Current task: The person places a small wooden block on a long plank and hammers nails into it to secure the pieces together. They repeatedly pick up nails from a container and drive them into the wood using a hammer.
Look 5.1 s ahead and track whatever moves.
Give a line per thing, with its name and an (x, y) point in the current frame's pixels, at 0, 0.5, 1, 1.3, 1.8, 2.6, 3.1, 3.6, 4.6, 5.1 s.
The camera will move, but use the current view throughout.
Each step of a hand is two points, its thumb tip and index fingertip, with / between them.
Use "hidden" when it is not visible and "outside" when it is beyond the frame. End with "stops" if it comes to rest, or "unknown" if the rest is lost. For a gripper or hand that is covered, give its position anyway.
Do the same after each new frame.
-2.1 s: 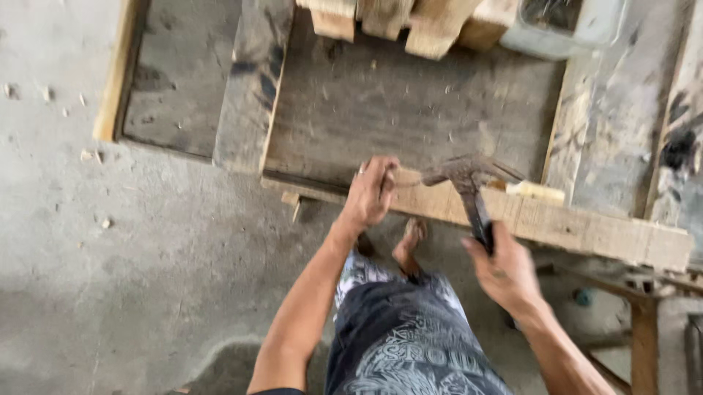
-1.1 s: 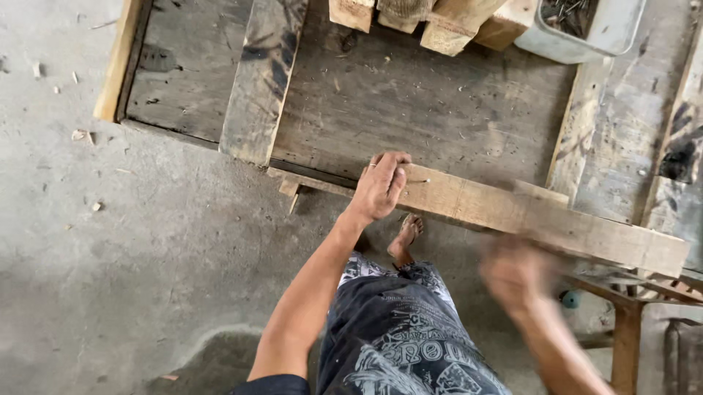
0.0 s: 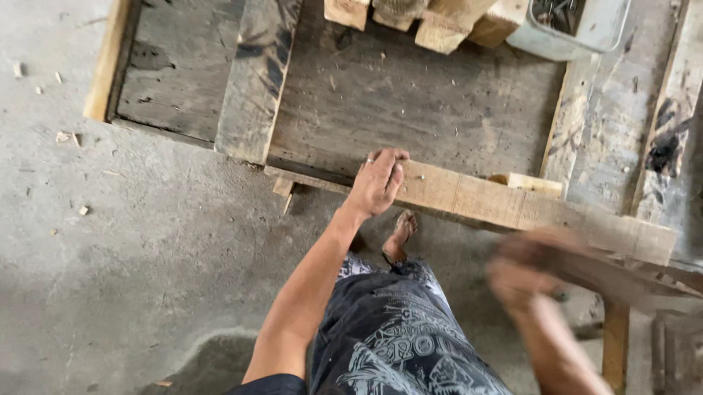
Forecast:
claw hammer: (582, 269) (608, 224) (482, 240) (538, 264) (524, 286) (523, 298) (535, 269) (546, 243) (555, 224) (562, 230)
long wooden plank: (525, 211) (519, 205) (522, 213) (565, 216) (565, 216) (565, 216) (565, 216) (565, 216) (532, 211) (516, 206)
metal nail: hidden hidden hidden hidden hidden (536, 28) (489, 86) (416, 180) hidden hidden
left hand: (399, 167)/(404, 156) (390, 162)/(395, 151) (341, 166)/(344, 152) (396, 123)/(394, 111) (535, 18)/(543, 12) (545, 42)/(559, 20) (486, 94)/(499, 73) (422, 177)/(425, 171) (481, 182)/(458, 173) (479, 183)/(453, 173)
right hand: (507, 244)/(504, 240) (506, 244)/(523, 244) (478, 275)/(493, 263) (517, 291)/(536, 289) (496, 288)/(524, 290) (495, 301)/(516, 305) (507, 287)/(524, 286) (520, 265)/(534, 276) (529, 222)/(532, 220) (532, 223)/(536, 227)

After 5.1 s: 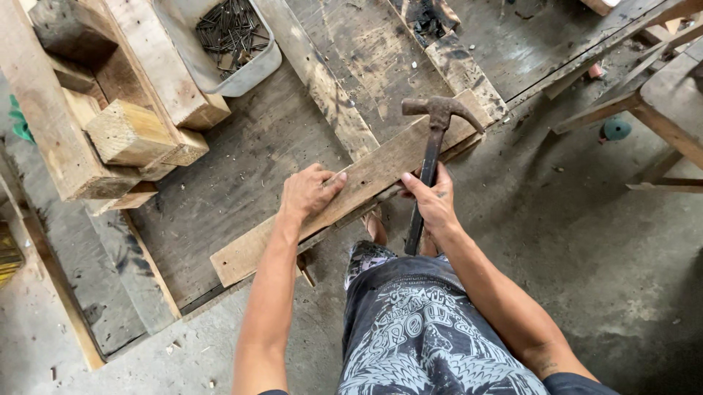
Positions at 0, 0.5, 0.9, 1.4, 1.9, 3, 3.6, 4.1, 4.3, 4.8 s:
claw hammer: (433, 148) (478, 167) (521, 217) (487, 249) (509, 254) (503, 266) (515, 282) stops
long wooden plank: (354, 184) (351, 187) (351, 187) (357, 172) (359, 164) (343, 175) (340, 175) (334, 183) (331, 182) (341, 176)
small wooden block: (337, 188) (337, 188) (337, 188) (337, 188) (337, 188) (337, 188) (343, 201) (340, 208) stops
left hand: (346, 177)/(337, 180) (321, 190)/(313, 187) (323, 186)/(312, 179) (310, 234)/(313, 238) (309, 200)/(308, 204) (398, 209)/(392, 225) (413, 145)/(401, 144) (408, 146)/(397, 136) (414, 149)/(407, 155) (374, 232)/(362, 228)
right hand: (402, 169)/(413, 166) (451, 200)/(458, 191) (495, 247)/(503, 242) (485, 267)/(497, 266) (490, 272)/(498, 277) (496, 280)/(487, 291) (502, 288)/(487, 297) (503, 288)/(491, 289) (496, 297)/(503, 295) (491, 294)/(488, 301)

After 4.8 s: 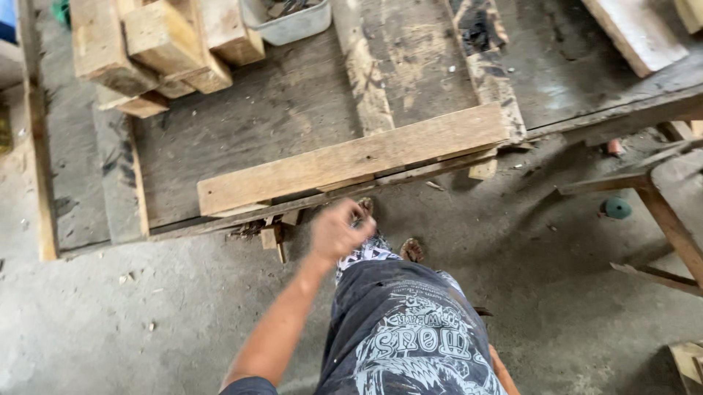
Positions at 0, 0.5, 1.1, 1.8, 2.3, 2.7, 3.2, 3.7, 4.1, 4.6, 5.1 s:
claw hammer: (482, 313) (485, 308) (480, 311) (474, 307) (477, 303) (490, 297) (504, 282) (506, 235) (481, 181) (488, 171) (451, 186)
metal nail: hidden hidden hidden (312, 212) (378, 282) (378, 278) (334, 195) (341, 163) (346, 169) stops
left hand: (371, 221)/(360, 214) (313, 200)/(301, 153) (315, 201)/(304, 155) (309, 199)/(315, 192) (389, 290)/(393, 279) (393, 281)/(395, 274) (365, 198)/(363, 192) (368, 162)/(366, 159) (367, 174)/(373, 165) (367, 178)/(377, 169) (373, 179)/(373, 165)
right hand: (460, 321)/(454, 327) (464, 312)/(472, 317) (470, 330)/(458, 336) (471, 313)/(466, 323) (468, 319)/(465, 329) (479, 313)/(480, 323) (497, 297)/(505, 308) (505, 268)/(502, 264) (467, 222)/(481, 200) (461, 213)/(479, 188) (453, 222)/(464, 208)

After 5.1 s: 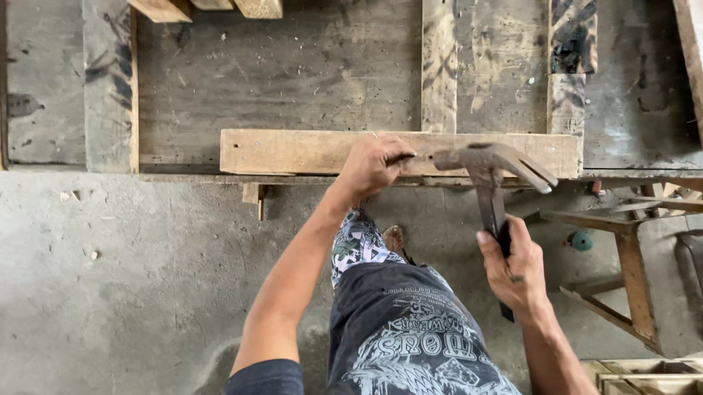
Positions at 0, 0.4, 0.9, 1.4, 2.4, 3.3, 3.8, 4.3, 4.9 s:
claw hammer: (490, 197) (495, 251) (486, 260) (519, 243) (517, 255) (475, 215) (484, 213) (489, 216) (573, 232)
long wooden plank: (401, 154) (399, 157) (401, 164) (396, 165) (403, 166) (395, 168) stops
left hand: (406, 166)/(411, 152) (381, 189)/(381, 136) (384, 198)/(381, 143) (383, 198)/(385, 145) (389, 201)/(385, 145) (398, 204)/(392, 150) (400, 206)/(394, 152) (400, 207)/(394, 153) (388, 217)/(393, 152)
right hand: (482, 235)/(495, 223) (483, 280)/(488, 274) (477, 289)/(481, 285) (504, 265)/(504, 266) (503, 277)/(503, 277) (477, 253)/(494, 233) (489, 249)/(501, 227) (497, 255)/(506, 236) (536, 270)/(555, 253)

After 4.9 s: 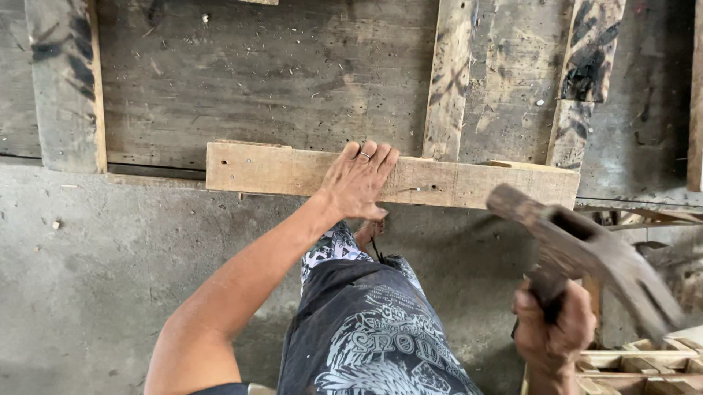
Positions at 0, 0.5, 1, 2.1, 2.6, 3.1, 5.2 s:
claw hammer: (562, 261) (528, 247) (506, 239) (467, 209) (466, 212) (449, 214) (449, 196)
long wooden plank: (393, 179) (393, 180) (395, 180) (395, 172) (396, 172) (394, 168) (394, 156)
left hand: (378, 216)/(390, 151) (372, 211)/(388, 152) (369, 211)/(390, 150) (371, 201)/(392, 146) (371, 197)/(395, 141) (369, 194)/(393, 143) (376, 136)/(368, 134)
right hand: (523, 293)/(542, 278) (503, 280)/(519, 269) (488, 275)/(504, 259) (463, 255)/(478, 239) (466, 249)/(480, 237) (484, 257)/(492, 239) (483, 240)/(491, 231)

